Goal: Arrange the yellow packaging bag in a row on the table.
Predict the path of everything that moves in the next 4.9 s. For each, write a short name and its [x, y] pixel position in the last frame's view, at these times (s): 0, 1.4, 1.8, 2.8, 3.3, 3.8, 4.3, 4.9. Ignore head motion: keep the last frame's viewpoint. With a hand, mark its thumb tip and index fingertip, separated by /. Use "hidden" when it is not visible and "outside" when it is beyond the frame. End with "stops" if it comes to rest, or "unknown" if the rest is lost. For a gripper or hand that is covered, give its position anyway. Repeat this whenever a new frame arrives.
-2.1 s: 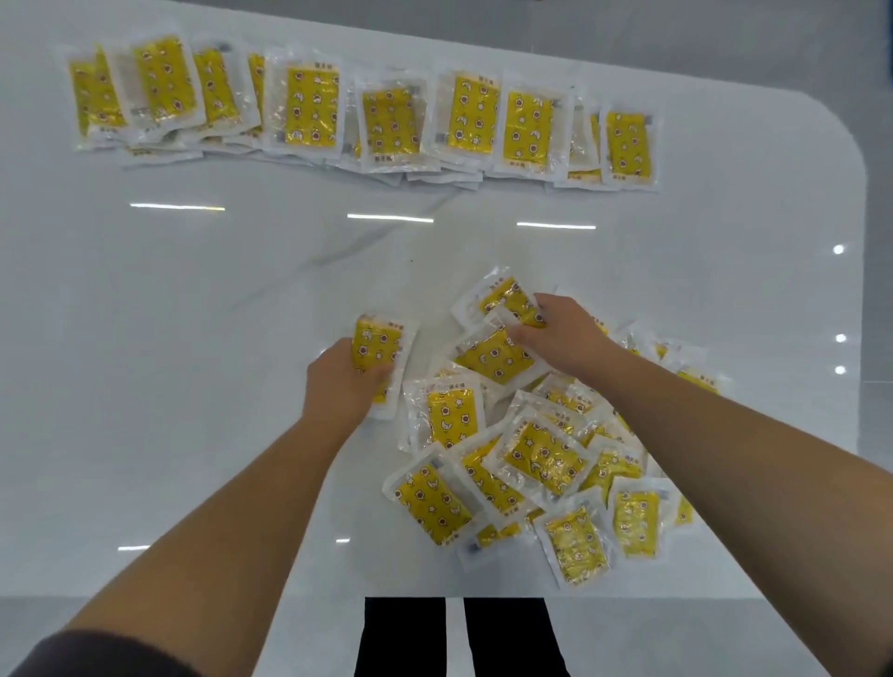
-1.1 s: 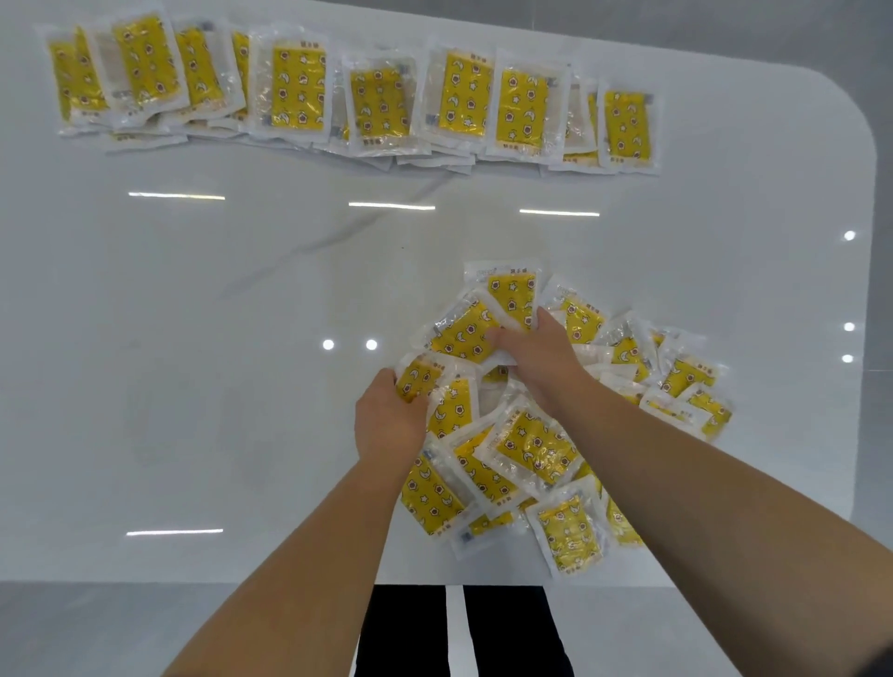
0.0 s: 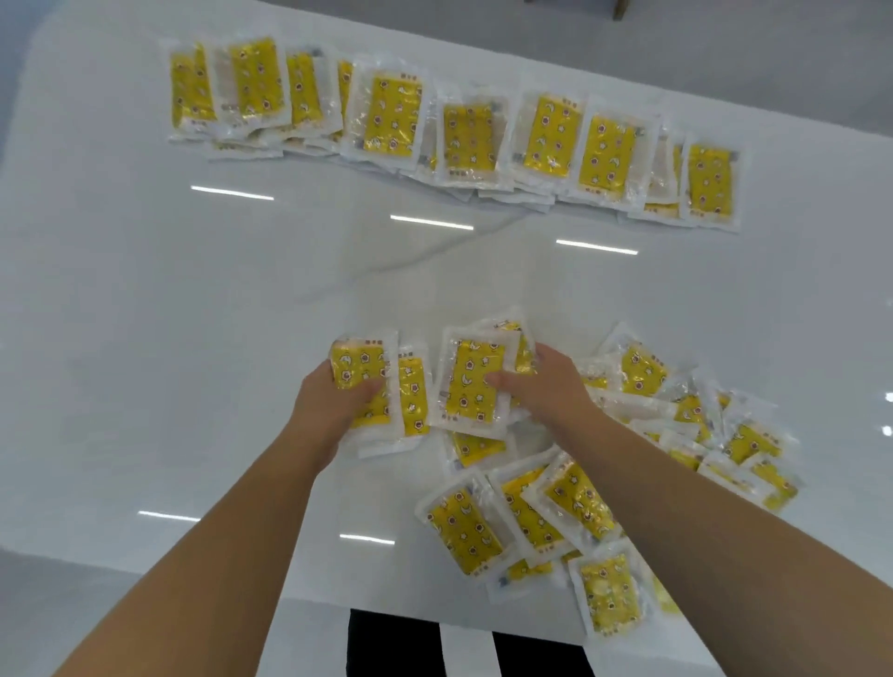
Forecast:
bunch of yellow packets: [368, 385] [337, 72] [353, 110] [335, 92] stops
bunch of yellow packets: [474, 380] [412, 87] [417, 106] [426, 111] stops
bunch of yellow packets: hidden hidden hidden [479, 417] [482, 422] [472, 440] [460, 443] [435, 448]
left hand: [379, 381]/[375, 361] [289, 13]/[290, 32] [322, 48]/[298, 47] [486, 484]/[495, 384] [462, 437]/[492, 370] [453, 459]/[509, 383] [443, 425]/[469, 370] [424, 453]/[413, 426]
right hand: [486, 370]/[504, 356] [429, 83]/[418, 91] [435, 110]/[448, 115] [550, 455]/[539, 388] [566, 459]/[543, 421] [592, 502]/[558, 437] [574, 461]/[565, 406] [599, 428]/[604, 436]

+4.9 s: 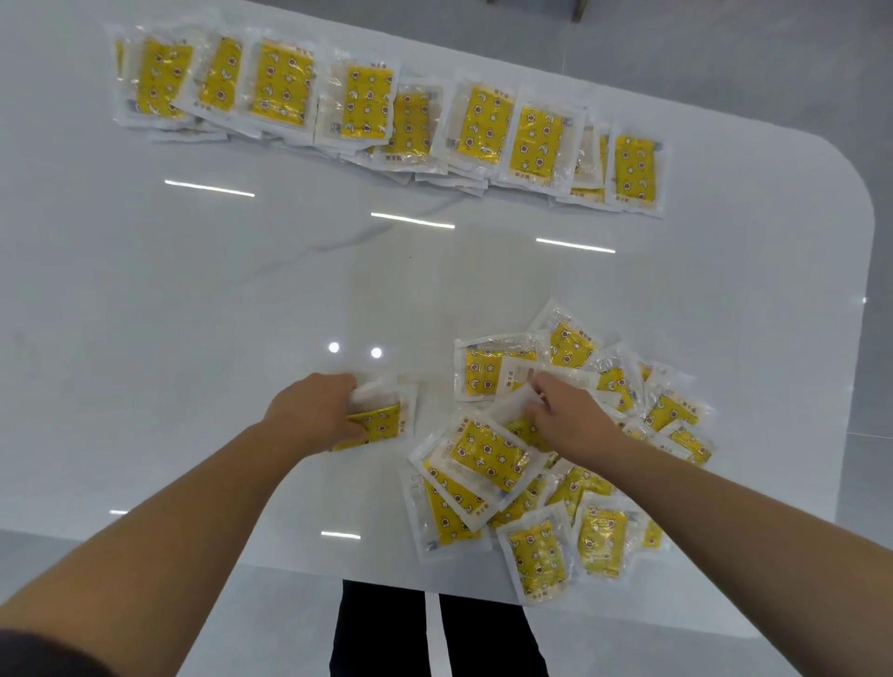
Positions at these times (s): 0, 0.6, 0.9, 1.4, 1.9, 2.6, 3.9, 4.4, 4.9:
bunch of yellow packets: [374, 420] [362, 433] [362, 440] [350, 411] [380, 404] [360, 337] [358, 54] [413, 102] [413, 102]
bunch of yellow packets: [522, 423] [495, 434] [477, 438] [473, 431] [477, 445] [494, 384] [496, 97] [522, 130] [522, 130]
yellow packet: hidden hidden hidden hidden hidden hidden [492, 363] [492, 363] [532, 386]
left hand: [363, 425]/[353, 400] [357, 442]/[347, 436] [359, 446]/[357, 433] [349, 413]/[345, 400] [380, 406]/[373, 393] [361, 337]/[352, 329] [323, 27]/[321, 67] [414, 151]/[404, 132] [536, 376]/[507, 348]
right hand: [527, 400]/[532, 407] [525, 432]/[529, 430] [473, 458]/[512, 412] [476, 445]/[492, 398] [500, 482]/[493, 435] [493, 386]/[509, 364] [512, 97]/[513, 90] [555, 196]/[570, 184] [573, 335]/[580, 323]

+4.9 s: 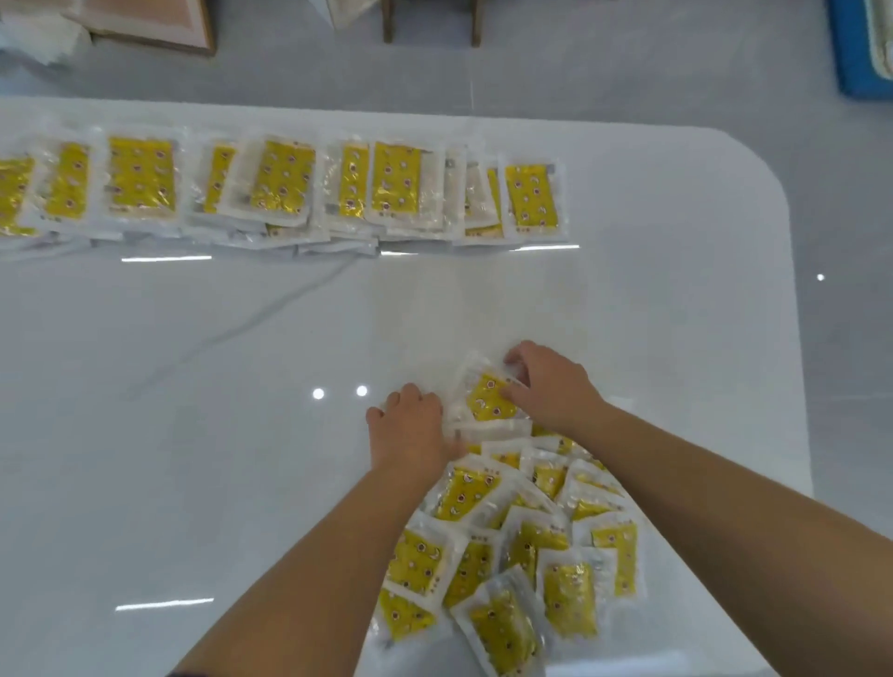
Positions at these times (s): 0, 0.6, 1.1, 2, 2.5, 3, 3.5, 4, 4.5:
yellow packet: [467, 444] [425, 434] [378, 449] [357, 187] [427, 209] stops
yellow packet: hidden [366, 473] [327, 504] [349, 257] [280, 226] [375, 173] [362, 189] stops
bunch of yellow packets: [491, 396] [533, 365] [474, 482] [495, 217] [522, 229] [525, 195] stops
bunch of yellow packets: hidden hidden hidden [462, 484] [462, 484] [462, 484] [462, 484] [497, 474] [443, 437]
bunch of yellow packets: hidden hidden hidden [542, 424] [542, 424] [542, 424] [539, 423] [537, 425] [536, 404]
left hand: [467, 435]/[435, 408] [392, 417]/[391, 430] [344, 433]/[348, 454] [317, 175]/[296, 190] [234, 138]/[228, 167] [376, 160]/[365, 133] [465, 431]/[459, 404] [499, 461]/[484, 466] [412, 427]/[414, 418]
right hand: [498, 384]/[506, 368] [552, 333]/[545, 337] [470, 482]/[475, 466] [499, 205]/[521, 213] [535, 215]/[536, 201] [520, 222]/[521, 188] [559, 415]/[551, 369] [557, 409]/[563, 413] [562, 378]/[592, 386]

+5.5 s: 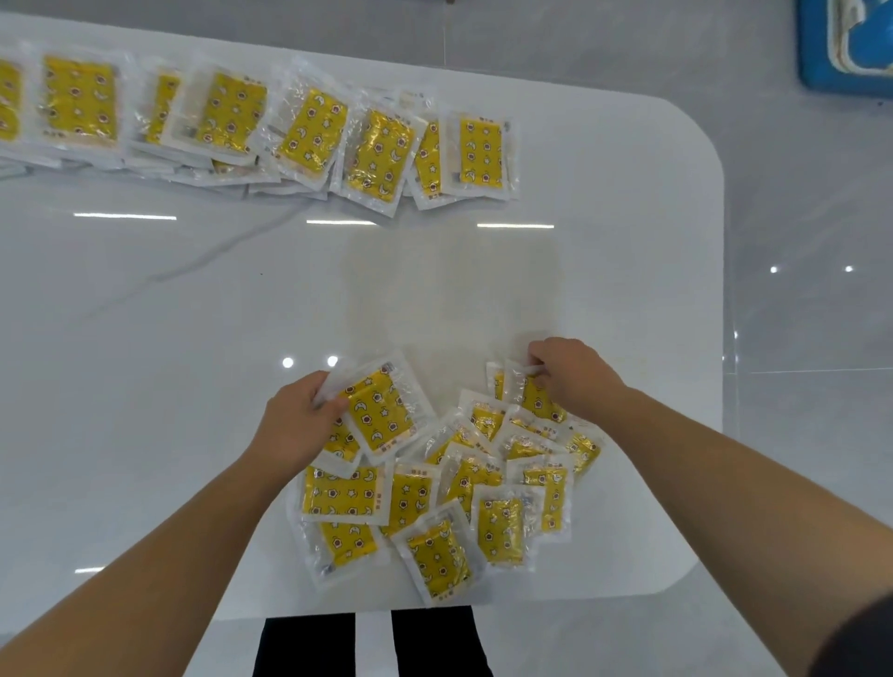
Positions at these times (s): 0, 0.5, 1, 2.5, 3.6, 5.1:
bunch of yellow packets: [374, 412] [279, 329] [2, 187] outside outside outside
bunch of yellow packets: [527, 387] [432, 267] [142, 47] [11, 45] [53, 93] [53, 93]
left hand: [344, 391]/[353, 387] [234, 324]/[239, 318] outside outside [104, 184]/[106, 137] [309, 525]/[346, 501]
right hand: [543, 370]/[537, 373] [448, 227]/[453, 229] [152, 76]/[183, 69] [70, 74]/[65, 86] [194, 170]/[205, 127] [411, 467]/[408, 446]

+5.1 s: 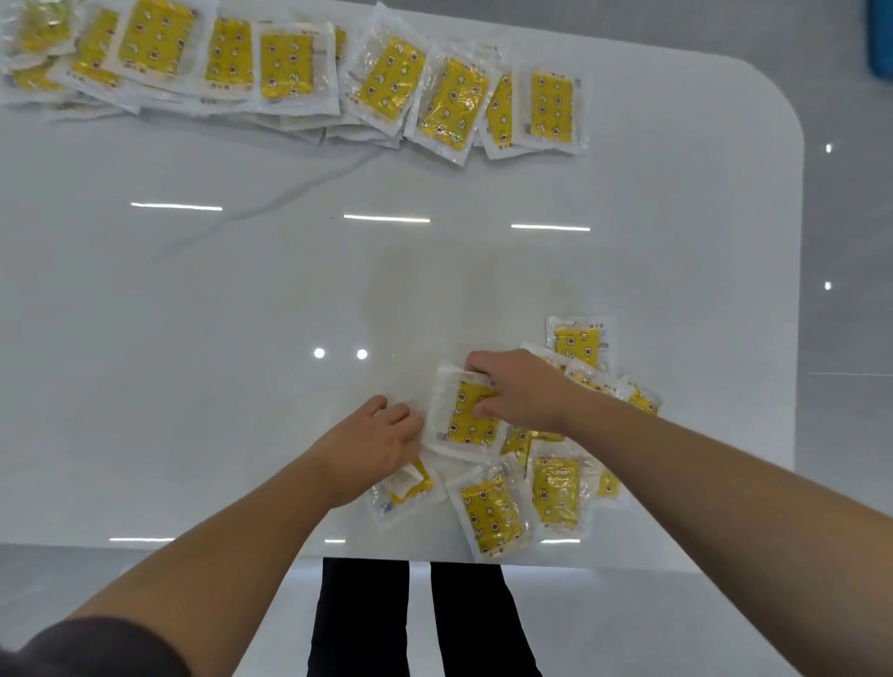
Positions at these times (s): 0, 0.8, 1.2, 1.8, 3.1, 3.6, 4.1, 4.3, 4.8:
bunch of yellow packets: [400, 477] [379, 395] [243, 221] [182, 40] [186, 32] [185, 33] [165, 42] stops
bunch of yellow packets: [469, 413] [466, 441] [387, 218] [323, 22] [376, 57] [383, 64] [377, 60] stops
left hand: [365, 465]/[402, 445] [381, 400]/[374, 387] [254, 216]/[237, 199] [182, 16]/[172, 27] [224, 15]/outside [261, 38]/[268, 5] outside outside [74, 34]/outside
right hand: [472, 409]/[471, 386] [464, 422]/[456, 411] [380, 190]/[384, 173] outside [272, 36]/[291, 11] [287, 29]/[308, 7] [181, 0]/outside outside [90, 2]/outside

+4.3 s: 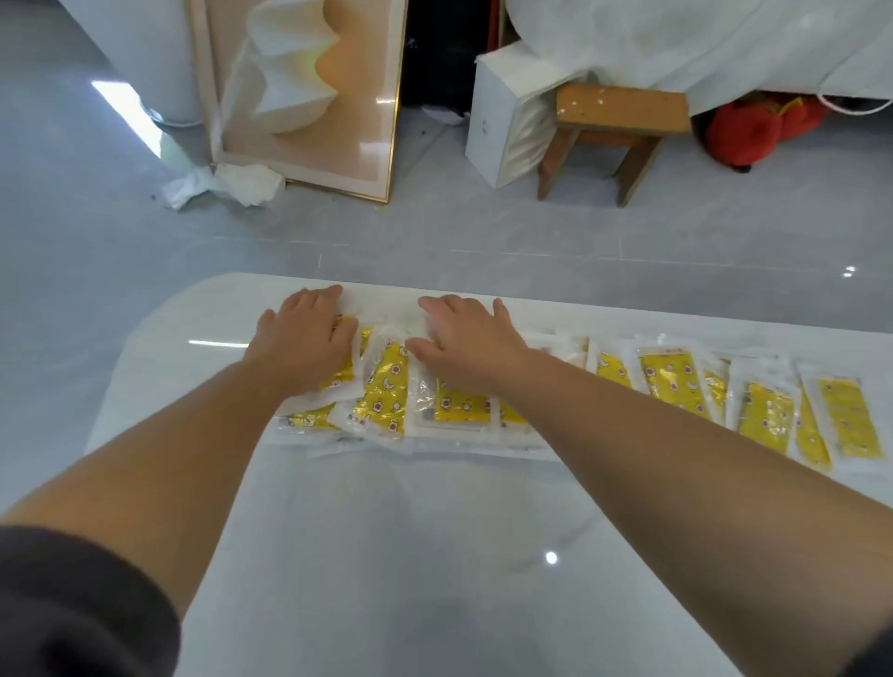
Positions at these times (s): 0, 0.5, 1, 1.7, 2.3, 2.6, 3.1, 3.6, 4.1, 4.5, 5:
bunch of yellow packets: hidden hidden hidden outside outside outside outside outside outside outside [737, 421]
bunch of yellow packets: outside outside outside outside outside outside outside outside outside [878, 591] [791, 412]
left hand: [348, 316]/[337, 286] [364, 376]/[352, 305] [344, 469]/[357, 355] outside outside outside outside outside outside [739, 601]/[757, 620] [664, 339]/[627, 354]
right hand: [410, 335]/[420, 298] [377, 338]/[368, 313] [461, 373]/[455, 320] outside/[802, 615] outside outside outside outside outside outside/[864, 559] [804, 393]/[807, 400]

